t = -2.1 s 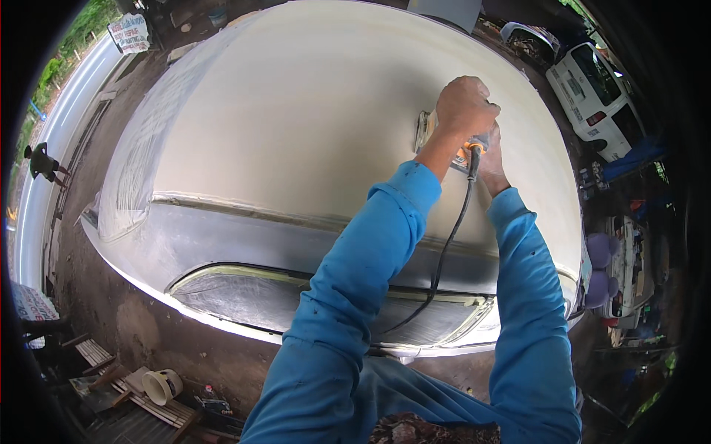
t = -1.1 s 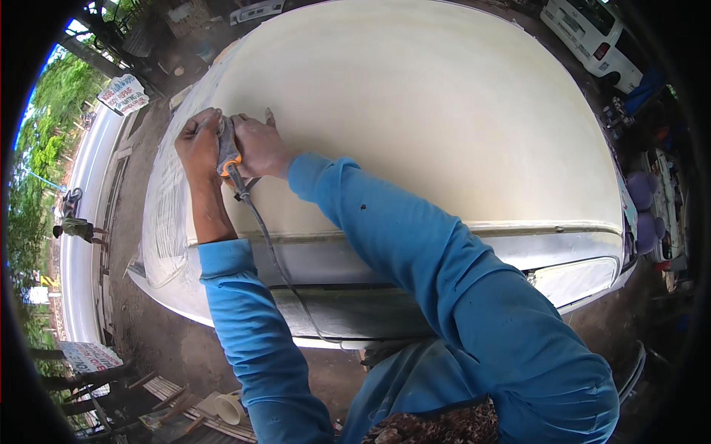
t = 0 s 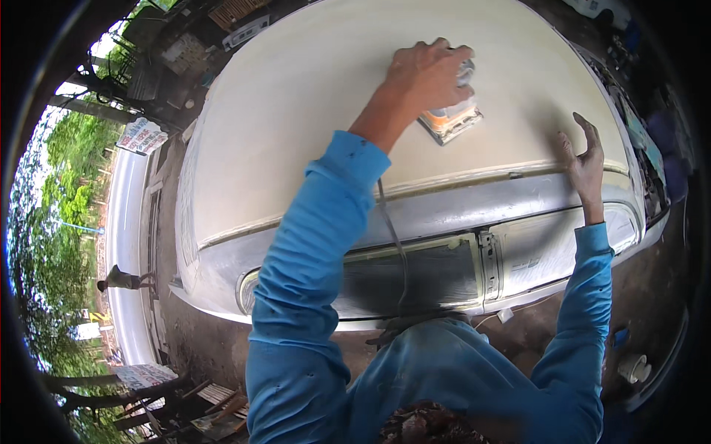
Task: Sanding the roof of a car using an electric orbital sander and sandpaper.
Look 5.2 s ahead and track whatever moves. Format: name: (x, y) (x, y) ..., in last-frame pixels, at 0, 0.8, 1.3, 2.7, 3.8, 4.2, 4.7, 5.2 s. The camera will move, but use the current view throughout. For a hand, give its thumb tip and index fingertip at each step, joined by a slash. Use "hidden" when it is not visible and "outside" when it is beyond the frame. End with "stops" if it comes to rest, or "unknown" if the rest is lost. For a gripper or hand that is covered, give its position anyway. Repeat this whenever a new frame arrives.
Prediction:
orange and gray corded orbital sander: (450, 108) (200, 196) (264, 153) (279, 155) (336, 156) (396, 145) (461, 136) (429, 137)
left hand: (465, 90)/(464, 55) (191, 187)/(180, 172) (257, 141)/(249, 118) (275, 140)/(263, 116) (331, 142)/(323, 110) (396, 128)/(392, 93) (471, 110)/(470, 76) (435, 111)/(430, 74)
right hand: (562, 134)/(575, 114) (595, 171)/(592, 171) (591, 169)/(591, 160) (590, 161)/(590, 159) (587, 157)/(589, 163) stops

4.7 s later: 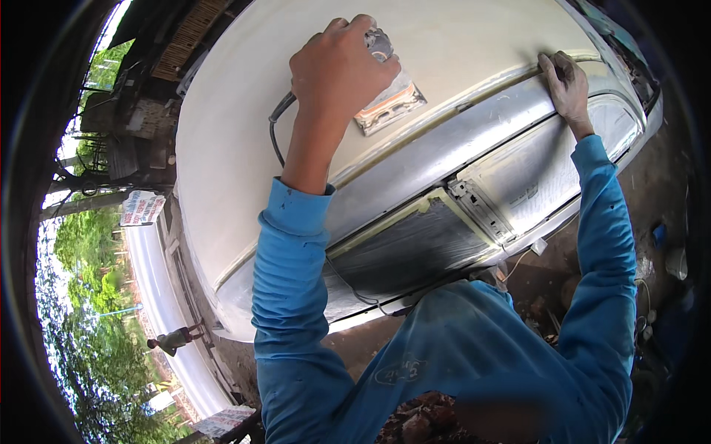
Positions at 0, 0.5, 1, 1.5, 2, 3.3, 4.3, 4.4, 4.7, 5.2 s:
orange and gray corded orbital sander: (386, 91) (354, 107) (265, 173) (215, 238) (215, 258) (365, 125) (225, 252) (226, 251) (235, 248) (251, 230)
left hand: (383, 60)/(366, 27) (347, 79)/(326, 47) (257, 161)/(237, 139) (207, 237)/(191, 223) (208, 256)/(191, 245) (358, 108)/(340, 62) (231, 266)/(203, 253) (234, 266)/(206, 254) (248, 262)/(221, 256) (265, 246)/(237, 238)
right hand: (540, 57)/(551, 66) (543, 56)/(550, 64) (549, 54)/(554, 61) (561, 56)/(561, 54) (561, 53)/(560, 53) (541, 52)/(549, 61) (557, 51)/(559, 53) (556, 51)/(558, 52) (556, 52)/(556, 51) (550, 52)/(552, 55)

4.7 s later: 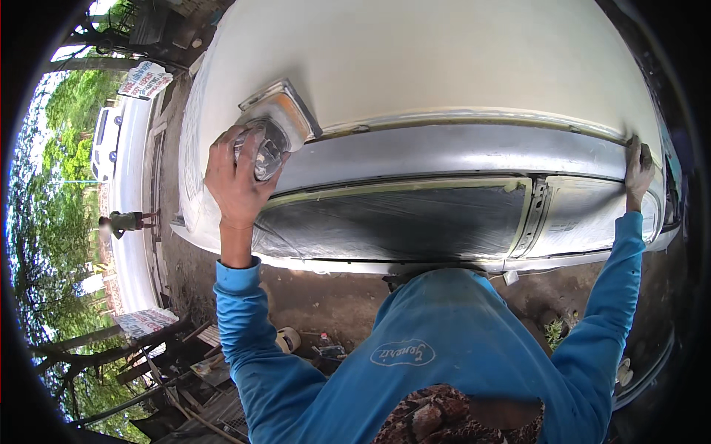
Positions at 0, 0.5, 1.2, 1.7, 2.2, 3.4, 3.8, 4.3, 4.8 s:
orange and gray corded orbital sander: (278, 128) (319, 114) (404, 99) (476, 95) (376, 97) (224, 151) (230, 148) (255, 131) (203, 160)
left hand: (280, 153)/(258, 129) (318, 141)/(303, 112) (391, 127)/(409, 87) (460, 115)/(485, 77) (369, 123)/(369, 80) (231, 168)/(205, 149) (239, 166)/(213, 148) (264, 161)/(260, 136) (213, 172)/(189, 157)
right hand: (637, 141)/(636, 140) (635, 138)/(632, 140) (627, 133)/(632, 137) (627, 132)/(629, 142) (625, 132)/(631, 136) (641, 140)/(638, 146) stops

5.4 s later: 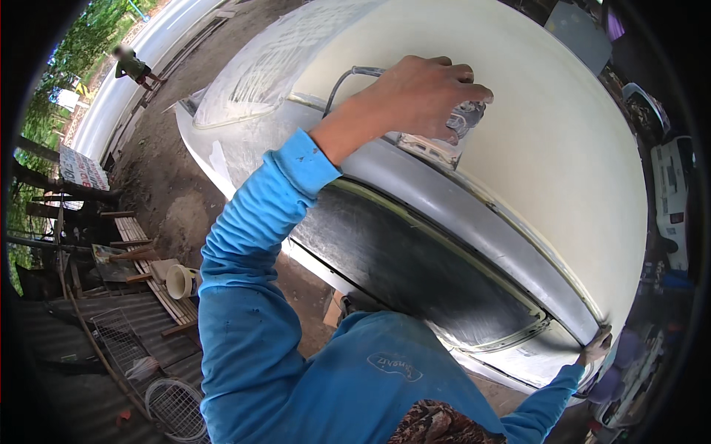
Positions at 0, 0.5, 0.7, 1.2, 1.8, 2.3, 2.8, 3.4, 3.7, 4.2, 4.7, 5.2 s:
orange and gray corded orbital sander: (449, 131) (385, 85) (441, 105) (509, 124) (358, 93) (329, 80) (463, 135) (595, 253) (615, 289) (593, 258) (575, 187) (601, 152)
left hand: (446, 131)/(480, 94) (408, 56)/(382, 28) (462, 63)/(439, 44) (528, 175)/(532, 150) (316, 143)/(311, 138) (317, 141)/(310, 135) (317, 141)/(311, 134) (308, 138)/(302, 130) (300, 138)/(294, 133) (302, 134)/(293, 130) (383, 122)/(383, 107) (435, 68)/(438, 54)
right hand: (611, 328)/(603, 330) (611, 315)/(608, 318) (617, 256)/(628, 244) (519, 117)/(531, 84) (365, 87)/(347, 52) (329, 70)/(313, 42) (483, 135)/(474, 91) (606, 258)/(624, 234) (623, 292)/(640, 276) (601, 262)/(621, 241) (587, 186)/(598, 157) (611, 136)/(612, 130)

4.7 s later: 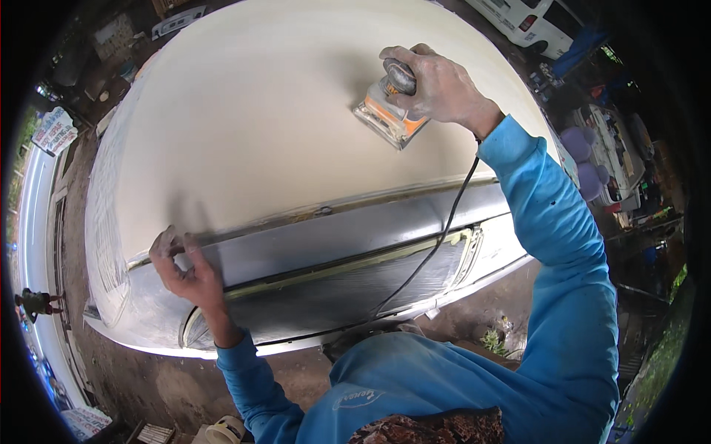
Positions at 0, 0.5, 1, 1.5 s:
orange and gray corded orbital sander: (391, 107) (402, 46) (338, 48) (233, 74)
left hand: (185, 237)/(174, 227) (191, 141)/(183, 126) (209, 133)/(200, 122) (261, 94)/(217, 65)
right hand: (401, 95)/(391, 59) (399, 24)/(398, 18) (322, 18)/(329, 11) (261, 35)/(260, 36)

